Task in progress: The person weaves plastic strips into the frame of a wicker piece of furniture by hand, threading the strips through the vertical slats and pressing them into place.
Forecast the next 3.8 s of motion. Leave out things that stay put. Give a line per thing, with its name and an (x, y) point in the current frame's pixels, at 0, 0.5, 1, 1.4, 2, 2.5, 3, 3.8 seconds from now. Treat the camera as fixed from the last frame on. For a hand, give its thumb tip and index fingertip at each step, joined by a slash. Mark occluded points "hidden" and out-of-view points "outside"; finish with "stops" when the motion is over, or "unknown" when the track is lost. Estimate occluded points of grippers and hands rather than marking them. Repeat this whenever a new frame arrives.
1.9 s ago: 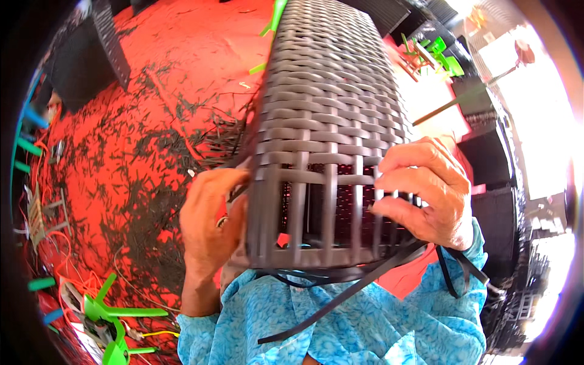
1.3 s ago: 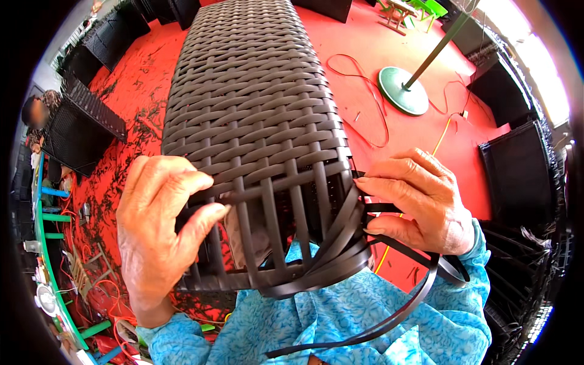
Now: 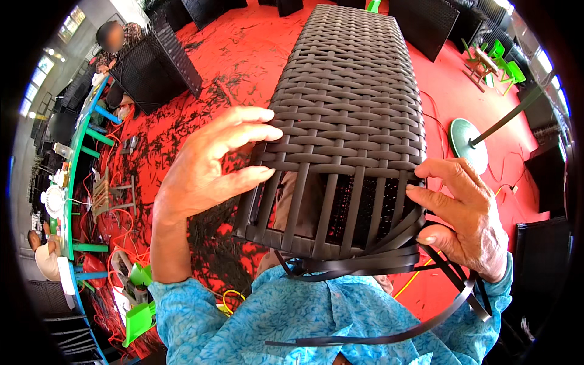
dark woven wicker furniture frame: (345, 123) (378, 122) (407, 128) (409, 132) (400, 157) (390, 139) (432, 143) (397, 147)
long dark plastic weaving strip: (447, 312) (498, 250) (491, 258) (505, 222) (479, 105) (424, 156) (474, 144) (386, 166)
left hand: (270, 171)/(278, 132) (294, 171)/(296, 137) (382, 283)/(411, 252) (415, 241)/(428, 212) (368, 254)/(390, 245) (361, 191)/(355, 180) (385, 176)/(375, 148) (365, 133)/(344, 171)
right hand: (412, 237)/(423, 187) (449, 162)/(432, 150) (435, 199)/(419, 187) (435, 209)/(420, 179) (383, 154)/(377, 143) (375, 147)/(368, 134) (433, 195)/(436, 167) (387, 300)/(390, 255)

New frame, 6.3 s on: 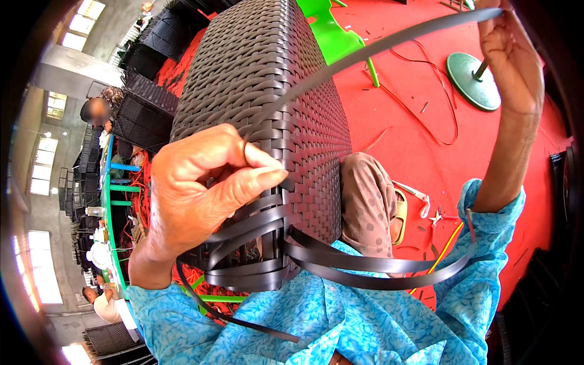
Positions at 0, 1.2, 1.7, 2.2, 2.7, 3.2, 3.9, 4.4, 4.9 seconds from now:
dark woven wicker furniture frame: (265, 128) (237, 133) (238, 131) (250, 129) (240, 137) (235, 140) (236, 139) (231, 139) (224, 141)
long dark plastic weaving strip: (356, 57) (363, 109) (414, 114) (426, 142) (327, 179) (305, 183) (300, 182) (346, 177) (264, 191)
left hand: (272, 174)/(261, 173) (314, 214)/(330, 164) (302, 208)/(302, 194) (285, 215)/(272, 186) (258, 223)/(258, 199) (251, 204)/(259, 190) (257, 201)/(260, 184) (241, 186)/(234, 188) (253, 198)/(244, 181)

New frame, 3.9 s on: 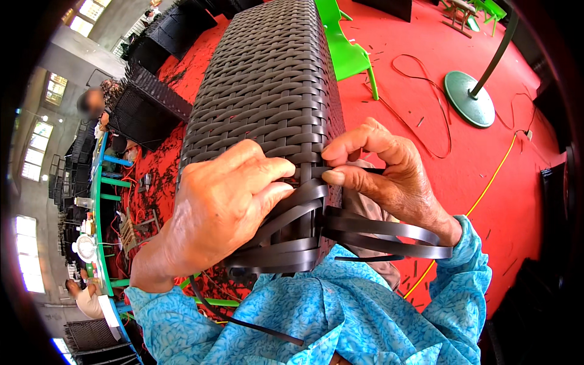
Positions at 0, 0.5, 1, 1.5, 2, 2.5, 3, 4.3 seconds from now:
dark woven wicker furniture frame: (266, 123) (267, 120) (255, 123) (243, 129) (242, 130) (246, 131) (253, 132) (242, 133)
long dark plastic weaving strip: (324, 170) (370, 164) (291, 175) (253, 171) (294, 174) (287, 175) (293, 180) (255, 182)
left hand: (280, 187)/(287, 168) (275, 165)/(265, 167) (277, 182)/(271, 165) (222, 158)/(214, 158) (250, 198)/(243, 186) (256, 207)/(262, 183) (262, 197)/(262, 185) (238, 202)/(237, 187)
right hand: (330, 172)/(330, 150) (328, 171)/(320, 145) (317, 163)/(305, 139) (279, 167)/(289, 166) (314, 151)/(328, 148) (306, 169)/(319, 162) (308, 169)/(325, 164) (258, 191)/(281, 188)

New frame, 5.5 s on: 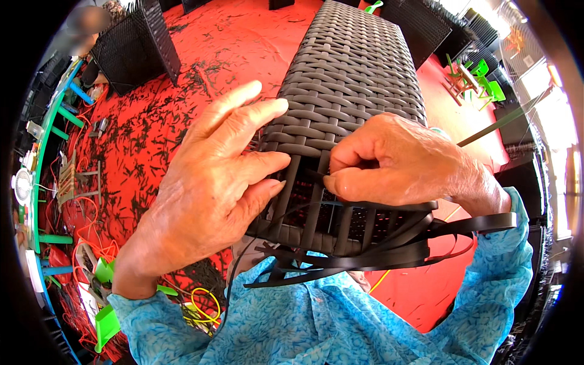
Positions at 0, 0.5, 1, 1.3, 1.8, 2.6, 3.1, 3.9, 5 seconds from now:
dark woven wicker furniture frame: (345, 114) (342, 113) (337, 113) (321, 116) (279, 117) (311, 114) (322, 116) (311, 114) (274, 117)
long dark plastic weaving strip: (315, 175) (312, 169) (309, 166) (249, 137) (254, 145) (219, 133) (236, 111) (219, 122) (286, 153)
left hand: (270, 182)/(273, 154) (270, 182)/(279, 156) (265, 174)/(266, 160) (194, 112)/(197, 115) (202, 136)/(203, 134) (181, 129)/(196, 107) (187, 108)/(216, 78) (176, 120)/(203, 100) (272, 188)/(267, 164)
right hand: (342, 176)/(352, 185) (327, 170)/(338, 165) (344, 179)/(333, 143) (349, 199)/(327, 141) (312, 151)/(294, 112) (320, 285)/(311, 262) (327, 287)/(319, 262) (334, 291)/(316, 264) (299, 153)/(302, 134)

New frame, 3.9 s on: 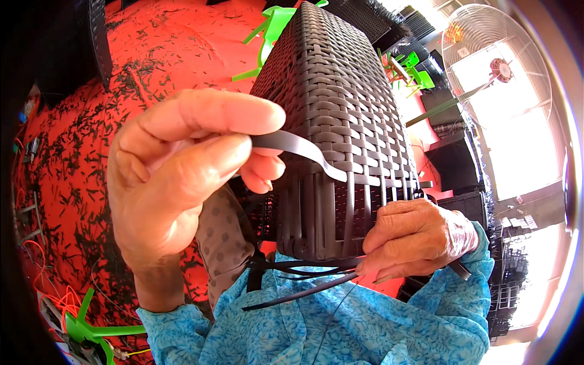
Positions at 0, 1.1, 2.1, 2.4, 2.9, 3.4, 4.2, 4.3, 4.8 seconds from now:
dark woven wicker furniture frame: (328, 128) (309, 134) (313, 140) (302, 139) (290, 145) (277, 150) (292, 148) (292, 150) (289, 153)
long dark plastic weaving strip: (306, 148) (336, 171) (340, 184) (340, 176) (314, 190) (296, 182) (332, 188) stops
left hand: (223, 139)/(260, 111) (292, 206)/(297, 183) (309, 211)/(307, 179) (305, 196)/(303, 175) (265, 201)/(260, 193) (273, 207)/(261, 197) (309, 221)/(309, 192) (311, 222)/(310, 191) (315, 211)/(310, 191)
right hand: (379, 280)/(365, 265) (359, 175)/(359, 157) (344, 194)/(346, 178) (339, 192)/(331, 158) (342, 234)/(330, 202) (305, 194)/(286, 181) (333, 183)/(324, 181) (332, 187)/(321, 183) (328, 193)/(313, 188)

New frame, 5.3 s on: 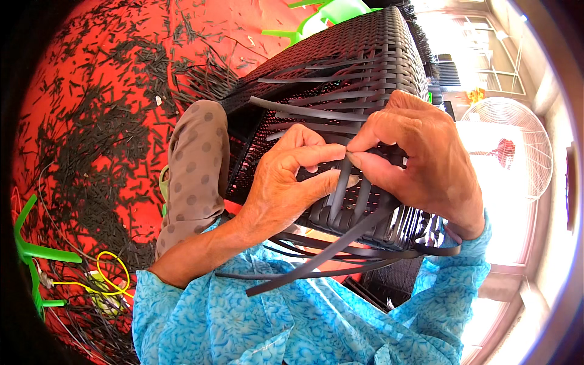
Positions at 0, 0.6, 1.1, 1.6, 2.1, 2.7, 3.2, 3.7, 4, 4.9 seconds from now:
dark woven wicker furniture frame: (347, 109) (349, 108) (358, 109) (370, 115) (373, 125) (416, 139) (413, 136) (403, 124) (419, 127) (408, 122)
long dark plastic weaving strip: (349, 153) (349, 157) (334, 160) (276, 132) (262, 137) (380, 168) stops
left hand: (339, 179)/(345, 156) (341, 172)/(343, 158) (310, 161)/(303, 153) (247, 107)/(244, 119) (210, 95)/(204, 101) (372, 149)/(379, 101) (376, 165)/(392, 111) (416, 171)/(382, 58) (401, 150)/(384, 67) (413, 81)/(403, 62)
right hand: (363, 157)/(365, 148) (361, 163)/(360, 134) (380, 182)/(369, 148) (370, 268)/(374, 230) (394, 286)/(388, 268) (408, 200)/(414, 181) (403, 197)/(417, 180) (409, 194)/(408, 167) (416, 197)/(410, 165) (453, 151)/(430, 107)

